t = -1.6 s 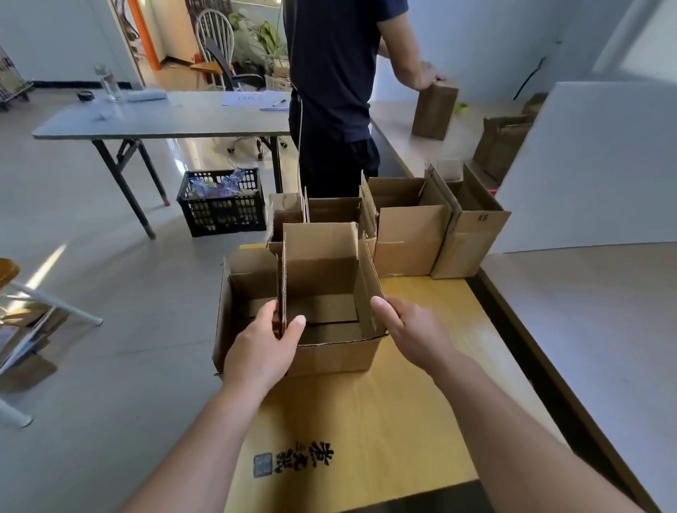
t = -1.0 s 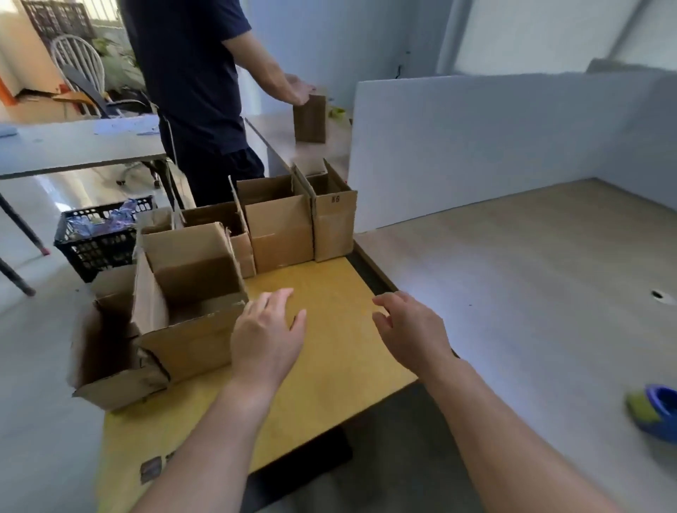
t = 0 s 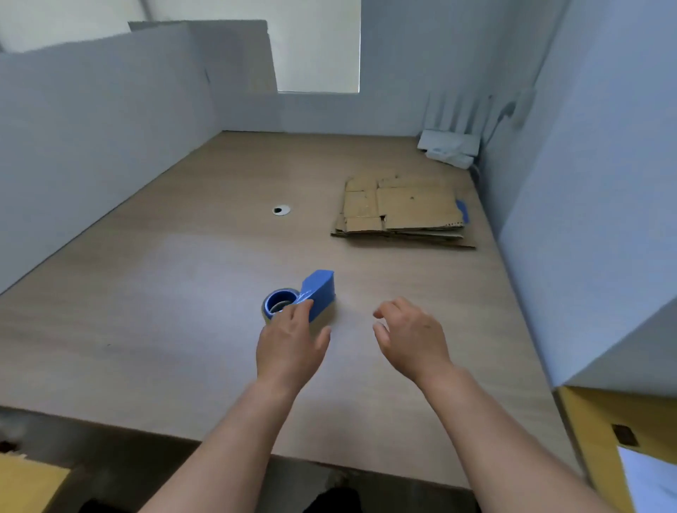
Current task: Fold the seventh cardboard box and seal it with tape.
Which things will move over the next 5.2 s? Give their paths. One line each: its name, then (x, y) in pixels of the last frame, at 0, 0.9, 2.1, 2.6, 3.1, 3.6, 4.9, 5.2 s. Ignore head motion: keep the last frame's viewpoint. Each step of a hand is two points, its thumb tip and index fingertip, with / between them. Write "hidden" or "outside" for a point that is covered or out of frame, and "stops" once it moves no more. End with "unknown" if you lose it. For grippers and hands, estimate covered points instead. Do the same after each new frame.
cardboard box with white label: (402, 204) (400, 197) (427, 208) (441, 231) (430, 239) (426, 245) (407, 273) (410, 277)
left hand: (325, 319)/(307, 295) (382, 226)/(363, 201) (345, 162)/(348, 186) (419, 240)/(403, 231) (396, 218)/(379, 203) (399, 224)/(391, 211) (318, 300)/(302, 301) (316, 285)/(302, 291)
right hand: (380, 335)/(379, 332) (441, 232)/(469, 209) (494, 181)/(492, 181) (456, 215)/(455, 219) (471, 220)/(494, 191) (461, 223)/(467, 216) (426, 262)/(421, 249) (426, 264)/(421, 253)

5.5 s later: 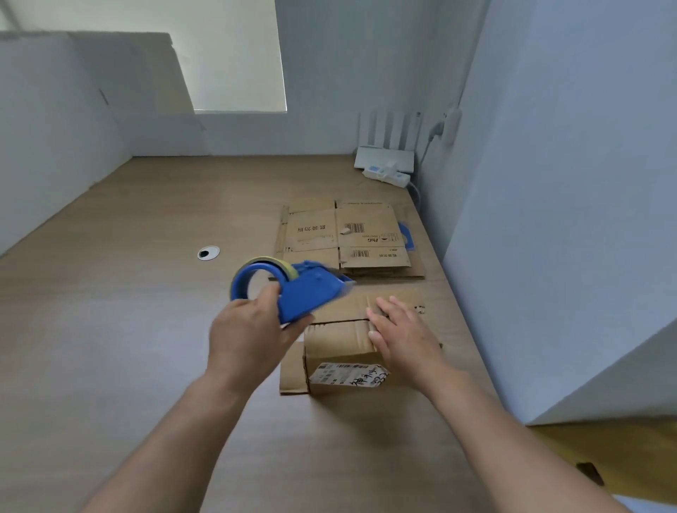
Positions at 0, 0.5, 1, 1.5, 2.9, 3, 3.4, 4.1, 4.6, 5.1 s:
cardboard box with white label: (357, 344) (379, 356) (384, 352) (386, 341) (384, 347) (383, 347) (385, 349) (376, 349) (372, 345) (372, 342)
blue tape dispenser: (290, 289) (372, 310) (378, 305) (320, 311) (324, 318) (323, 318) (308, 323) (259, 350) (246, 354) (242, 364)
left hand: (306, 315)/(275, 296) (367, 332)/(348, 302) (365, 332)/(344, 312) (332, 322)/(304, 317) (337, 324)/(313, 310) (336, 324)/(313, 310) (325, 328)/(296, 321) (280, 349)/(254, 342) (256, 364)/(240, 354) (335, 320)/(319, 319)
right hand: (369, 324)/(366, 301) (416, 315)/(402, 286) (407, 299)/(408, 302) (443, 292)/(438, 298) (439, 302)/(440, 321) (435, 306)/(439, 323) (430, 304)/(438, 323) (428, 303)/(435, 322) (422, 303)/(430, 325) (424, 301)/(431, 326)

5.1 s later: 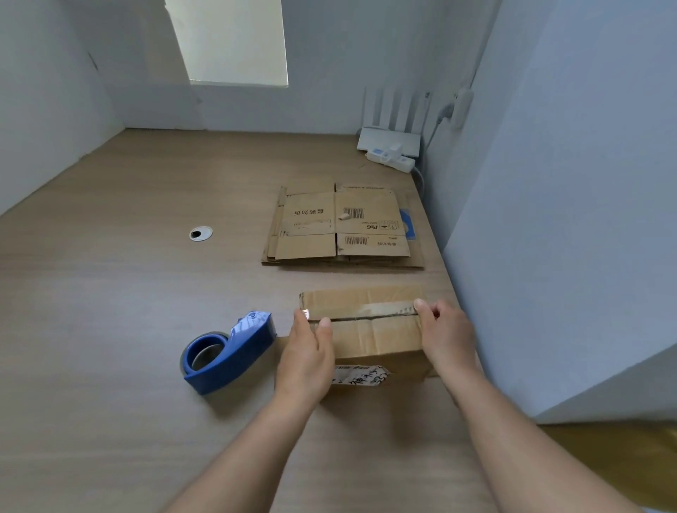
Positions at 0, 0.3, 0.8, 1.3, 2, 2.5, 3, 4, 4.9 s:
left hand: (327, 313)/(311, 310) (358, 302)/(303, 314) (303, 307)/(318, 317) (358, 325)/(299, 280) (355, 319)/(304, 281) (353, 311)/(309, 295) (344, 303)/(294, 285) (322, 316)/(280, 296) (369, 362)/(356, 309)
right hand: (422, 296)/(427, 322) (371, 302)/(428, 307) (418, 292)/(423, 308) (378, 318)/(424, 297) (372, 291)/(424, 295) (372, 299)/(423, 293) (377, 287)/(417, 299) (458, 303)/(453, 332) (357, 355)/(381, 299)

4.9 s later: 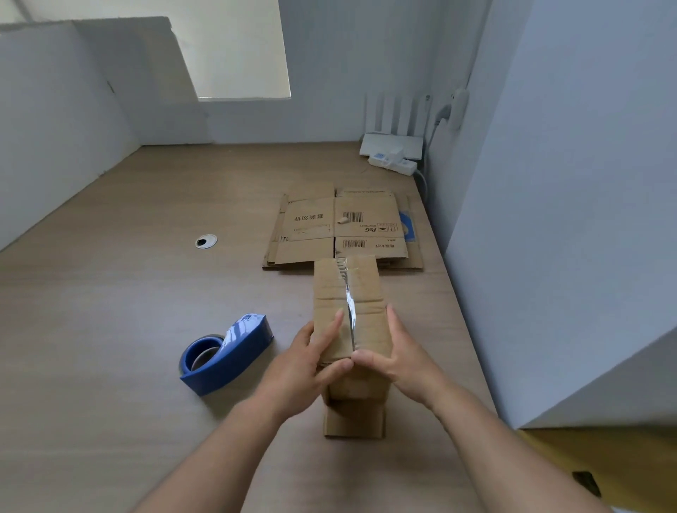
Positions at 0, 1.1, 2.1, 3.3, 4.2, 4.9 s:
blue tape dispenser: (225, 355) (211, 353) (285, 347) (218, 359) (256, 372) (244, 358)
left hand: (354, 361)/(342, 308) (267, 333)/(250, 304) (274, 377)/(275, 359) (232, 364)/(225, 362) (282, 367)/(263, 369) (252, 347)/(236, 343)
right hand: (341, 353)/(371, 299) (373, 283)/(399, 266) (320, 314)/(312, 293) (409, 352)/(400, 366) (388, 333)/(414, 337) (380, 331)/(408, 332)

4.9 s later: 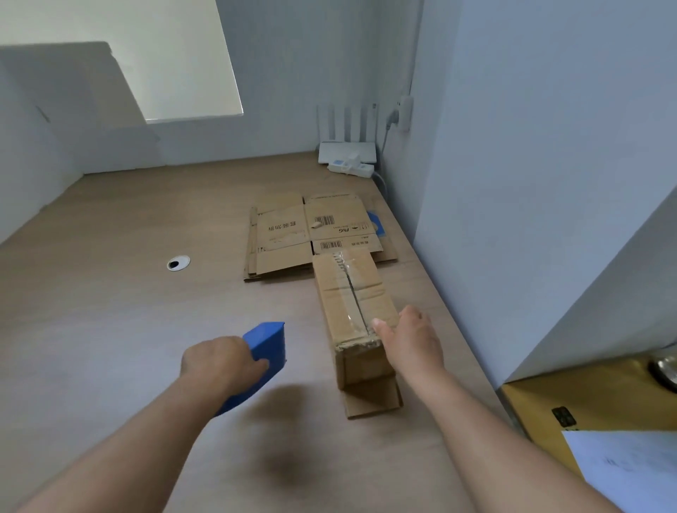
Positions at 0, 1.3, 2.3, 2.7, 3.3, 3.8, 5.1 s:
blue tape dispenser: (252, 365) (246, 384) stops
left hand: (255, 355)/(236, 355) (343, 341)/(319, 341) (320, 344)/(325, 345) (326, 347)/(328, 329) (339, 361)/(344, 355) (331, 298)/(288, 269) (354, 327)/(325, 309)
right hand: (374, 317)/(398, 315) (367, 340)/(394, 332) (379, 340)/(389, 340) (364, 317)/(369, 317) (386, 307)/(387, 319) (344, 349)/(381, 280) (376, 314)/(373, 305)

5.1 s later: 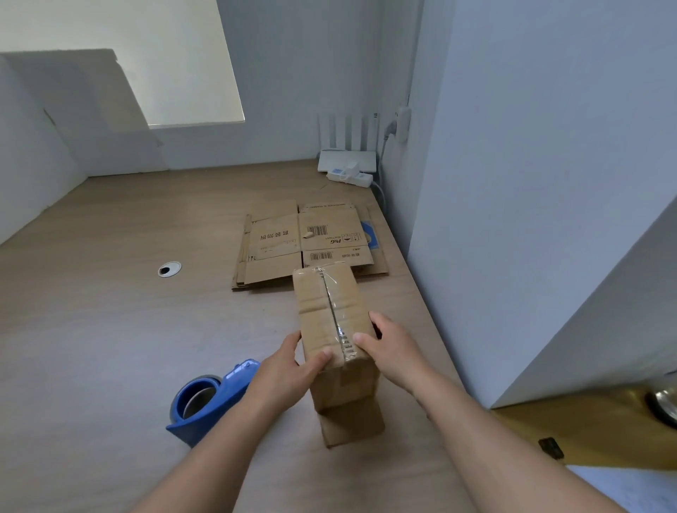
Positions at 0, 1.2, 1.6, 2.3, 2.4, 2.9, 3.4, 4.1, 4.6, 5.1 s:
cardboard box with white label: (336, 341) (324, 342) (324, 342) (324, 342) (324, 342) (324, 342) (324, 342) (320, 338) stops
blue tape dispenser: (212, 403) (220, 389) (231, 370) (199, 391) (191, 402) (218, 389) (239, 390) (206, 402) (214, 380) (206, 395)
left hand: (330, 345)/(304, 324) (242, 393)/(217, 397) (241, 396)/(233, 374) (209, 400)/(219, 386) (198, 409)/(204, 399) (242, 388)/(229, 390) (264, 383)/(248, 387) (239, 388)/(206, 399) (224, 386)/(205, 373) (308, 370)/(285, 341)
right hand: (353, 332)/(353, 322) (342, 310)/(339, 298) (288, 337)/(291, 297) (372, 318)/(371, 335) (381, 334)/(382, 353) (379, 347)/(381, 363) (391, 355)/(396, 375) (345, 332)/(366, 340) (341, 331)/(363, 345) (337, 332)/(366, 338)

